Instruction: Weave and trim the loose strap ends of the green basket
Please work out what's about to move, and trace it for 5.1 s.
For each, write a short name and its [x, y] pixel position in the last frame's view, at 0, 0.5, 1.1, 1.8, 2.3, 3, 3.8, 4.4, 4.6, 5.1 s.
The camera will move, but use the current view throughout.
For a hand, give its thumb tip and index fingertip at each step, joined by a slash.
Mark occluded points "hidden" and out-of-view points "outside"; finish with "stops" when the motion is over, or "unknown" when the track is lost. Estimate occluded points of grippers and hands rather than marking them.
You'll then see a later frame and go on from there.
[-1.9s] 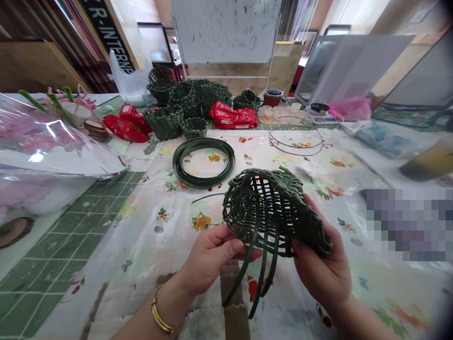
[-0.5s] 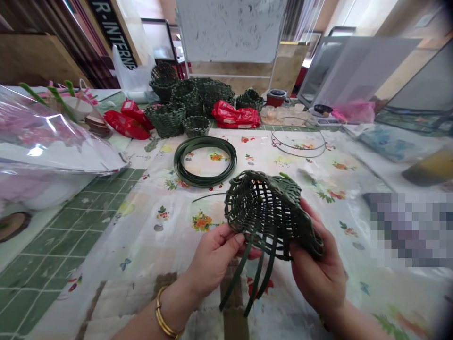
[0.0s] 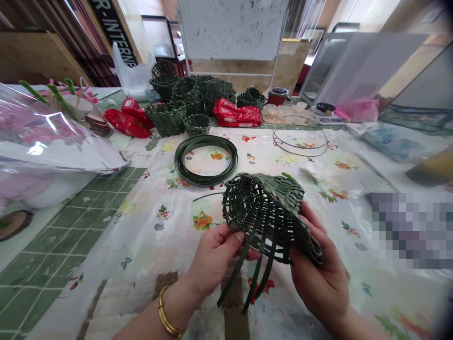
green woven basket with loose strap ends: [269, 216] [269, 219] [268, 219] [264, 219] [266, 221] [260, 214] [263, 217] [264, 215] [261, 225] [256, 275]
left hand: [250, 232]/[252, 232] [247, 232]/[250, 232] [248, 231]/[247, 235] [244, 229]/[247, 232] [241, 226]/[244, 237] [233, 218]/[234, 234] [256, 244]/[265, 235] [236, 238]/[241, 212] [201, 204]/[217, 192] [207, 249]/[242, 212]
right hand: [292, 245]/[300, 223] [292, 255]/[302, 234] [288, 251]/[296, 231] [285, 256]/[290, 232] [284, 266]/[283, 257] [277, 230]/[276, 214] [303, 208]/[292, 194] [303, 208]/[291, 200] [304, 210]/[292, 204] [291, 219]/[281, 214]

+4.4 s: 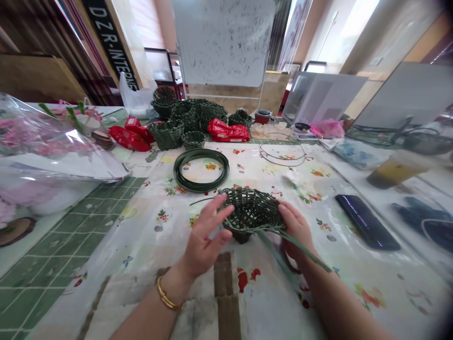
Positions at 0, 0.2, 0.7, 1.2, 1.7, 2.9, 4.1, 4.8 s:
green woven basket with loose strap ends: [251, 212] [248, 220] [241, 253] [228, 235] [230, 238] [240, 238] [236, 237] [233, 235]
left hand: [226, 225]/[230, 205] [198, 201]/[211, 193] [204, 226]/[231, 207] [210, 231]/[216, 202] [220, 234]/[221, 200] [234, 242]/[231, 201] [223, 227]/[224, 200] [218, 225]/[219, 200]
right hand: [279, 204]/[271, 200] [279, 205]/[272, 202] [268, 211]/[262, 209] [265, 237]/[260, 238] [253, 241]/[262, 257] [264, 239]/[260, 239] [271, 239]/[270, 240] [257, 227]/[267, 263]

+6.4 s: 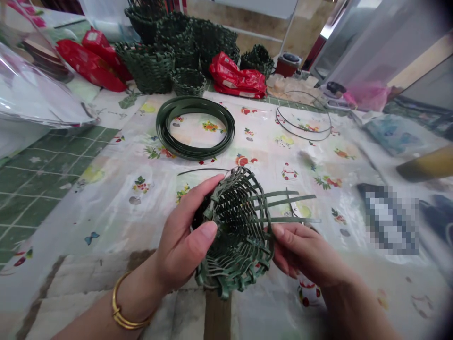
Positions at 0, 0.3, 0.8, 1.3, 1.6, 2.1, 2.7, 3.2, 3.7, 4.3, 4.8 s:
green woven basket with loose strap ends: [234, 231] [237, 230] [237, 206] [253, 206] [240, 176] [241, 180] [245, 175] [255, 185] [223, 228] [229, 259] [262, 255]
scissors with brown handles: [306, 230] [306, 230] [306, 230] [306, 230] [306, 230] [306, 230] [301, 240] [308, 212] [316, 280] [261, 237] [294, 232]
left hand: [217, 222]/[222, 179] [215, 219]/[222, 178] [211, 190]/[216, 171] [245, 274]/[263, 248] [200, 199]/[220, 189] [224, 207]/[240, 200] [231, 207]/[246, 200] [241, 217]/[259, 206] [207, 181]/[207, 172] [225, 198]/[230, 190] [280, 191]/[280, 202]
right hand: [271, 226]/[280, 257] [274, 236]/[278, 257] [273, 228]/[275, 224] [319, 230]/[311, 209] [321, 254]/[305, 234] [308, 201]/[296, 193] [303, 237]/[309, 234] [305, 212]/[305, 200] [301, 314]/[305, 248] [248, 253]/[264, 227] [282, 230]/[293, 232]

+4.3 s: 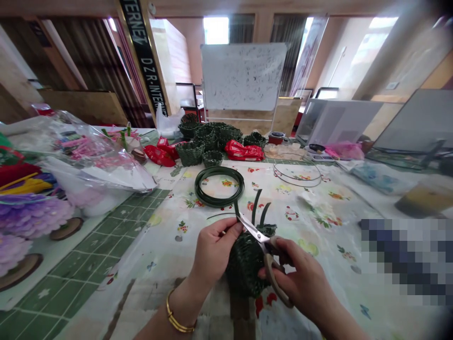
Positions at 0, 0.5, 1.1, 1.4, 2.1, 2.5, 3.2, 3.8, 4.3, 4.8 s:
green woven basket with loose strap ends: [248, 261] [267, 258] [255, 249] [220, 229] [216, 225] [218, 226] [218, 228] [242, 240] [244, 244] [240, 248]
scissors with brown handles: [268, 252] [288, 250] [290, 257] [290, 248] [287, 251] [288, 252] [299, 245] [309, 242] stops
left hand: [242, 222]/[245, 220] [270, 217]/[273, 226] [260, 217]/[266, 210] [246, 210]/[253, 202] [242, 211]/[249, 201] [248, 216]/[254, 202] [244, 220]/[249, 210] [280, 267]/[267, 233] [246, 226]/[234, 212] [234, 229]/[241, 213]
right hand: [261, 269]/[269, 247] [283, 250]/[291, 252] [284, 253]/[294, 259] [281, 249]/[295, 250] [278, 250]/[292, 251] [277, 252]/[289, 254] [287, 239]/[297, 248] [291, 241]/[286, 235] [301, 242]/[281, 236] [284, 249]/[277, 253]

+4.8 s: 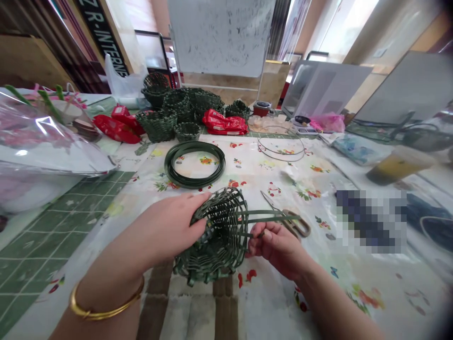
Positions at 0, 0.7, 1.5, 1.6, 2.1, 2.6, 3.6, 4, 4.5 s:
green woven basket with loose strap ends: [214, 236] [225, 230] [228, 232] [227, 231] [225, 226] [224, 225] [216, 222] [218, 226] [217, 228]
left hand: [206, 215]/[216, 195] [227, 206]/[241, 193] [229, 205]/[241, 195] [230, 205]/[242, 196] [225, 201]/[237, 192] [223, 201]/[231, 189] [213, 203]/[221, 189] [214, 207]/[221, 190] [209, 213]/[223, 191]
right hand: [264, 233]/[256, 236] [249, 228]/[263, 237] [250, 230]/[257, 233] [250, 229]/[256, 232] [261, 216]/[258, 224] [256, 226]/[253, 226] [252, 225]/[250, 222] [256, 223]/[255, 229] [254, 228]/[246, 224]

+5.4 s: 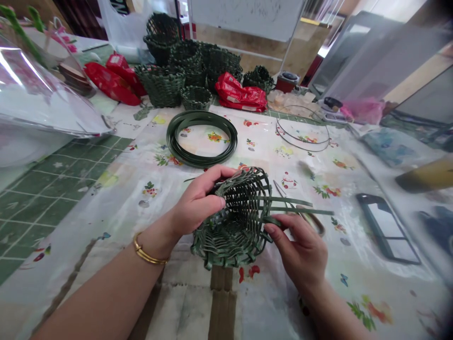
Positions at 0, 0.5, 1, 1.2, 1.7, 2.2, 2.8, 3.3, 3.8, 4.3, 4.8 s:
green woven basket with loose strap ends: [231, 218] [232, 218] [230, 215] [230, 214] [237, 219] [232, 216] [237, 226] [231, 228] [229, 223] [234, 228] [233, 225]
left hand: [228, 203]/[240, 178] [229, 203]/[241, 178] [219, 199]/[232, 174] [221, 199]/[234, 174] [233, 202]/[243, 178] [229, 204]/[243, 178] [237, 215]/[259, 192] [229, 216]/[251, 189] [226, 210]/[246, 183] [231, 215]/[254, 190] [241, 210]/[256, 187]
right hand: [269, 225]/[271, 217] [271, 227]/[272, 222] [276, 227]/[278, 224] [276, 230]/[274, 224] [275, 226]/[273, 225] [280, 220]/[274, 214] [257, 225]/[261, 238] [265, 243]/[249, 241] [260, 234]/[250, 240] [263, 238]/[254, 243] [268, 223]/[265, 229]

